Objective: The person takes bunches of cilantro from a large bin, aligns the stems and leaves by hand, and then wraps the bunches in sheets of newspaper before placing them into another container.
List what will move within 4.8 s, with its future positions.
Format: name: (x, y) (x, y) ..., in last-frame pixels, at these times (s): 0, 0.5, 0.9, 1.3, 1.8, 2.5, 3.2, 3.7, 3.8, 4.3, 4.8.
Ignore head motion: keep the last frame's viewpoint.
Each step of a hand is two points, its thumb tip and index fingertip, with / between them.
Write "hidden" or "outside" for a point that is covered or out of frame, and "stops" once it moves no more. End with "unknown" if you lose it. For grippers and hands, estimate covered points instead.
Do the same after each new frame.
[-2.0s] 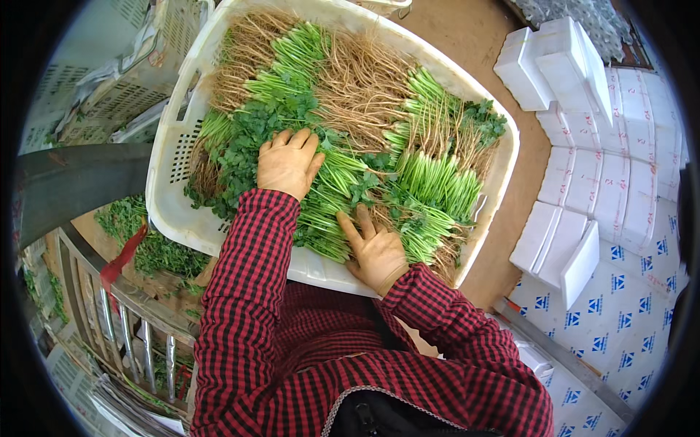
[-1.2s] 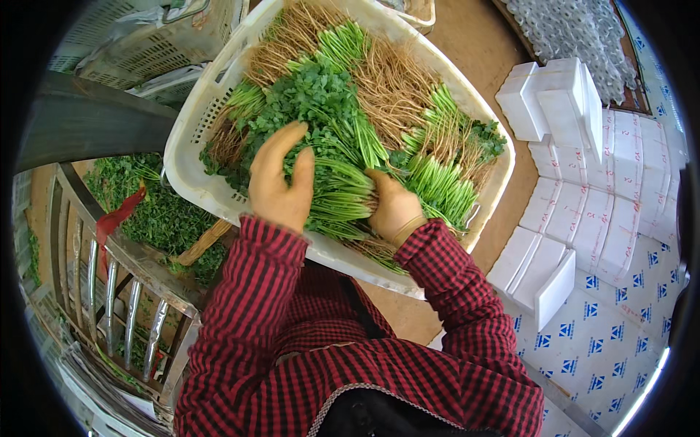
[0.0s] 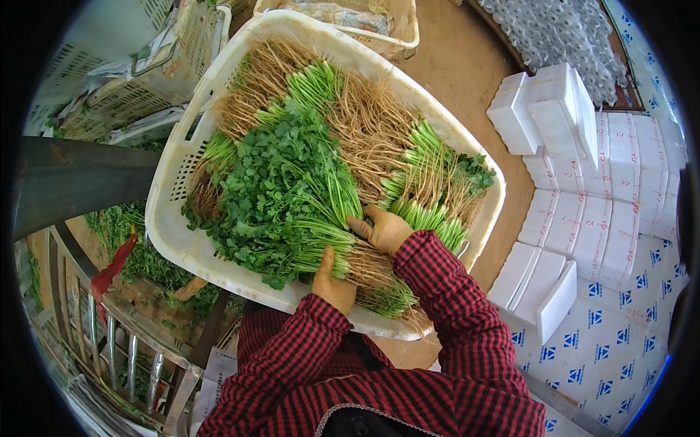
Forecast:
large bunch of cilantro with roots: (308, 224) (307, 215) (299, 216) (292, 219) (294, 222) (285, 216) (264, 226) (459, 243) (457, 263) (116, 344) (124, 330)
left hand: (334, 252)/(344, 240) (316, 261)/(356, 234) (315, 271)/(342, 240) (315, 280)/(332, 269) (300, 282)/(332, 256) (282, 284)/(299, 254) (275, 297)/(290, 277) (448, 373)/(423, 305) (433, 405)/(414, 330) (158, 386)/(154, 366) (171, 389)/(173, 377)
right hand: (347, 221)/(366, 213) (373, 221)/(369, 200) (340, 266)/(355, 223) (342, 304)/(334, 273) (377, 320)/(382, 259) (386, 249)/(382, 222) (274, 229)/(286, 198) (513, 308)/(490, 256) (514, 331)/(496, 263) (130, 356)/(118, 317) (306, 331)/(282, 319)

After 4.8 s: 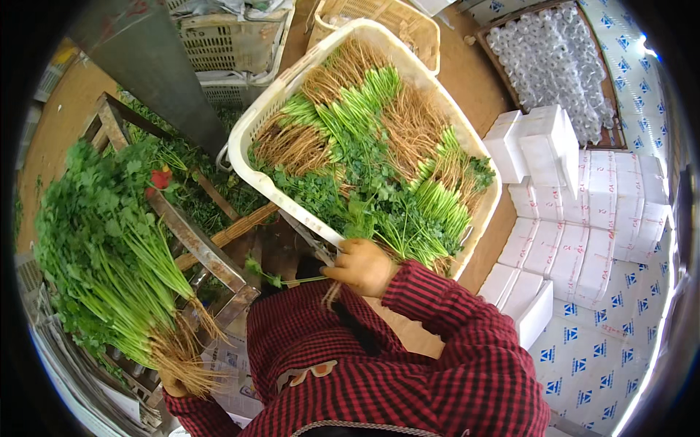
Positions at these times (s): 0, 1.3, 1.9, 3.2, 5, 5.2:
large bunch of cilantro with roots: (122, 279) (153, 271) (126, 289) (123, 297) (133, 275) (119, 298)
left hand: (168, 353)/(172, 339) (200, 351)/(194, 330) (191, 341)/(178, 305) (211, 373)/(138, 344) (158, 332)/(136, 317) (146, 358)/(138, 335)
right hand: (346, 279)/(326, 265) (348, 200)/(346, 178) (156, 304)/(165, 288) (182, 261)/(140, 295) (145, 247)/(151, 223) (125, 275)/(127, 248)

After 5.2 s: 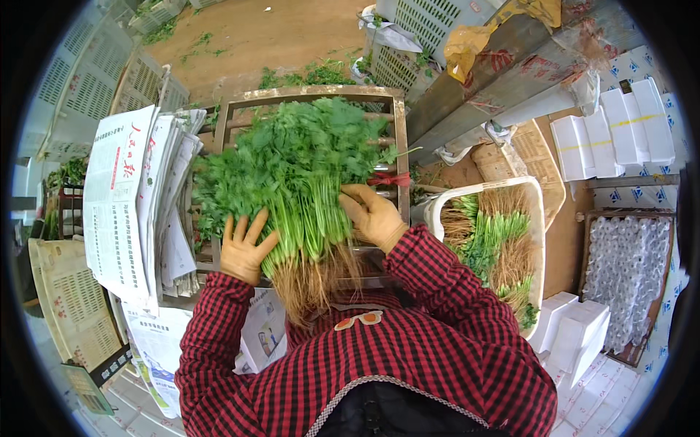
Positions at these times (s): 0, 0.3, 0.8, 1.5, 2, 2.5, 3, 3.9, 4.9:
large bunch of cilantro with roots: (301, 202) (305, 201) (305, 198) (304, 189) (302, 204) (295, 196) (306, 219) (299, 213) (288, 208)
left hand: (253, 250)/(278, 234) (243, 255)/(263, 228) (346, 260)/(364, 237) (352, 257)/(366, 234) (254, 261)/(265, 233) (291, 242)/(289, 186) (249, 210)/(247, 203) (264, 235)/(244, 195) (334, 253)/(330, 214)
right hand: (344, 202)/(348, 188) (354, 232)/(362, 186) (371, 234)/(376, 195) (413, 91)/(420, 60) (377, 226)/(348, 201) (326, 214)/(298, 181) (349, 184)/(361, 154) (341, 216)/(373, 168) (302, 156)/(303, 131)

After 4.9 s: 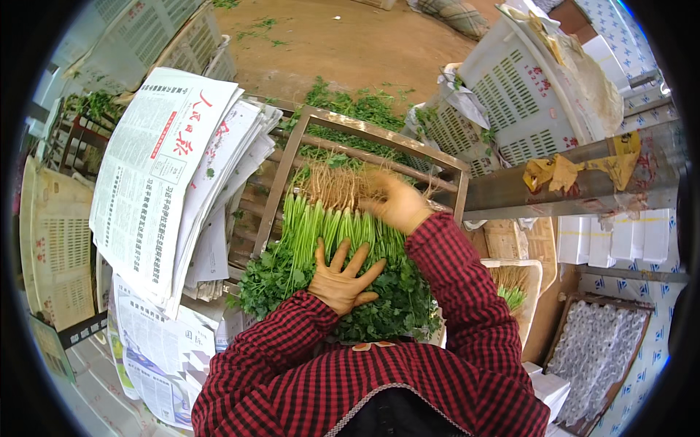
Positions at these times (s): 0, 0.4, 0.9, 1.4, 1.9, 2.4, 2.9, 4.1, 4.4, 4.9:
large bunch of cilantro with roots: (339, 243) (327, 239) (344, 242) (338, 248) (352, 251) (354, 250) (347, 248) (356, 248) (357, 249) (370, 255)
left hand: (372, 297)/(380, 261) (377, 296)/(383, 260) (347, 273)/(332, 233) (316, 242)/(297, 202) (303, 231)/(290, 214) (342, 259)/(312, 211) (340, 251)/(304, 206) (371, 274)/(372, 255) (368, 275)/(368, 256) (363, 274)/(362, 255)
right hand: (369, 198)/(375, 173) (335, 164)/(343, 142) (387, 113)/(413, 104) (328, 185)/(315, 178) (400, 135)/(406, 115) (369, 272)/(398, 249) (358, 270)/(399, 236) (444, 168)/(439, 164) (409, 246)/(406, 232) (437, 263)/(437, 246)

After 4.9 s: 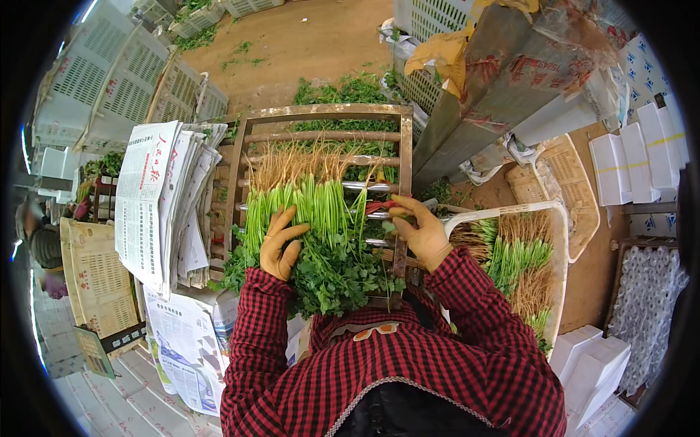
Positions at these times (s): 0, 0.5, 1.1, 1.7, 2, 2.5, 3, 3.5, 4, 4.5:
large bunch of cilantro with roots: (312, 227) (308, 229) (307, 225) (303, 224) (303, 222) (310, 226) (304, 224) (222, 331) (192, 329) (189, 331)
left hand: (298, 245)/(303, 228) (297, 243)/(302, 229) (308, 245)/(308, 224) (351, 257)/(347, 233) (350, 255)/(348, 233) (280, 225)/(248, 202) (297, 218)/(256, 206) (234, 337)/(195, 320) (193, 342)/(185, 344) (191, 325)/(178, 310)
right hand: (392, 222)/(391, 204) (349, 206)/(344, 203) (373, 192)/(372, 194) (388, 159)/(395, 141) (378, 158)/(378, 159) (377, 198)/(382, 184) (324, 213)/(344, 171) (245, 334)/(231, 268) (188, 313)/(180, 289) (241, 340)/(249, 321)

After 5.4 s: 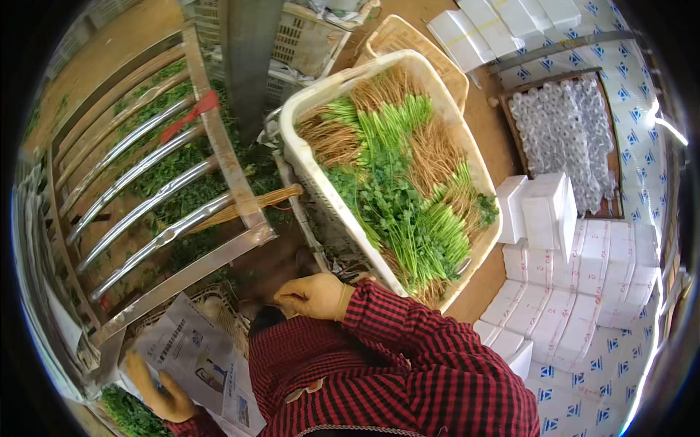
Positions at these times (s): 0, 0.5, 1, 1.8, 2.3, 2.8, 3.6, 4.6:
loose bunch of long-stemmed cilantro: (410, 240) (410, 240) (410, 256) (411, 250) (416, 248) (408, 254) (402, 251) (399, 258)
small bunch of cilantro: (363, 224) (363, 224) (363, 224) (363, 224) (357, 222) (349, 217) (411, 211) hidden
left hand: (158, 374)/(139, 357) (400, 257)/(406, 233) (395, 289)/(408, 278) (382, 300)/(401, 285) (380, 260)/(381, 260) (368, 262)/(367, 261) (434, 239)/(426, 238) (372, 273)/(384, 261)
right hand: (284, 298)/(282, 293) (415, 280)/(434, 261) (413, 284)/(439, 264) (421, 280)/(433, 268) (423, 277)/(428, 270) (417, 280)/(422, 270) (413, 281)/(428, 268) (401, 303)/(433, 271)

